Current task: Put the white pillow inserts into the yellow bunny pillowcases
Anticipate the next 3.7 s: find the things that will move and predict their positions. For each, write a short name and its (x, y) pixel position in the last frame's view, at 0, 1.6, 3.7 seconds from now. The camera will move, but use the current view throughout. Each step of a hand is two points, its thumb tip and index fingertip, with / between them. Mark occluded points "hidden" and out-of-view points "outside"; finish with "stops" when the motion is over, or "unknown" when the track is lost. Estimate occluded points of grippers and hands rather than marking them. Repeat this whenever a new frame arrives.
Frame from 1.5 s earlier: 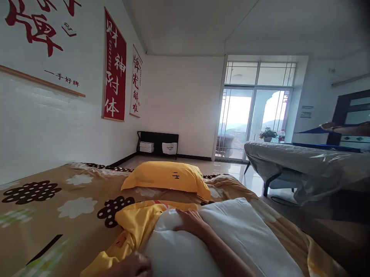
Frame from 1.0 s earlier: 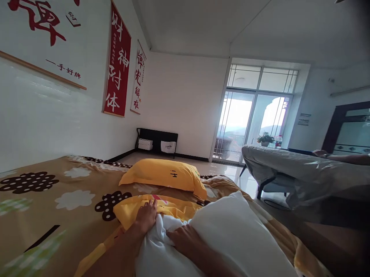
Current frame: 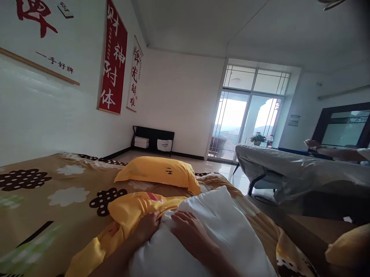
yellow bunny pillowcase: (130, 218) (130, 219) (120, 244)
left hand: (160, 217)/(160, 219) (174, 211)/(173, 213) (178, 274)/(169, 258)

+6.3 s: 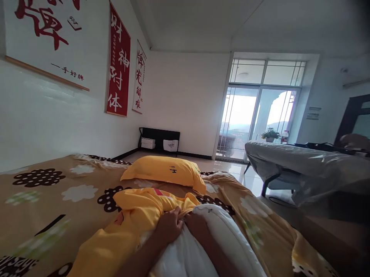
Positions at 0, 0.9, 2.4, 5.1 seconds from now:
white pillow insert: hidden (209, 236) (208, 241) (191, 189)
yellow bunny pillowcase: (133, 225) (124, 225) (124, 228) (180, 134)
left hand: (179, 222)/(180, 217) (151, 224)/(151, 222) (144, 222)/(137, 226) unknown

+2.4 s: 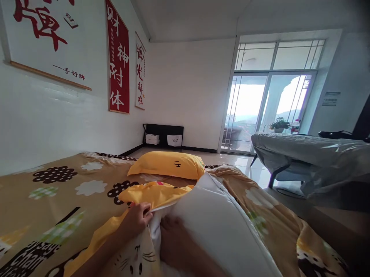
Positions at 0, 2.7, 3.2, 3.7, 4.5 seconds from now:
white pillow insert: (211, 231) (191, 184) (186, 242) (168, 236) (168, 236)
yellow bunny pillowcase: (133, 219) (182, 130) (156, 192) (159, 192) (155, 191)
right hand: (158, 252)/(155, 232) (231, 209)/(225, 202) (183, 266)/(179, 252) (201, 210)/(194, 192) (217, 175)/(211, 175)

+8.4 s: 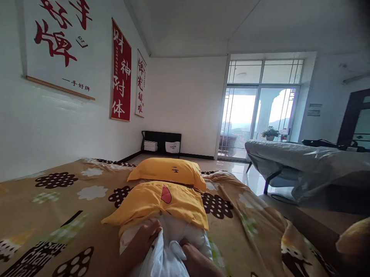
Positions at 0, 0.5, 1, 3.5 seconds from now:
white pillow insert: (166, 245) (168, 238) (167, 236) (165, 245)
left hand: (158, 231)/(160, 231) (166, 231)/(165, 240) (173, 238)/(172, 241) (163, 225)/(164, 231)

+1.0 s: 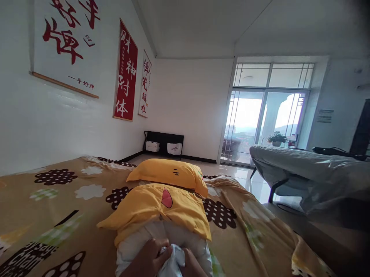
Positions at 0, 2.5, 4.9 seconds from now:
white pillow insert: (164, 246) (162, 254) (177, 257)
yellow bunny pillowcase: (159, 208) (159, 208) (151, 213)
left hand: (170, 248)/(169, 250) (159, 233)/(161, 239) (138, 254)/(139, 247)
right hand: (170, 265)/(169, 267) outside/(161, 238) (166, 233)/(158, 230)

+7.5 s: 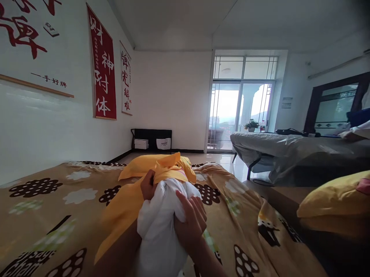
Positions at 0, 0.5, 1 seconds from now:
white pillow insert: (168, 223) (158, 230) hidden
yellow bunny pillowcase: (142, 196) (148, 191) (145, 188)
left hand: (158, 177)/(155, 180) (142, 207)/(144, 211) (131, 209)/(138, 201)
right hand: (180, 206)/(177, 192) (155, 202)/(150, 194) unknown

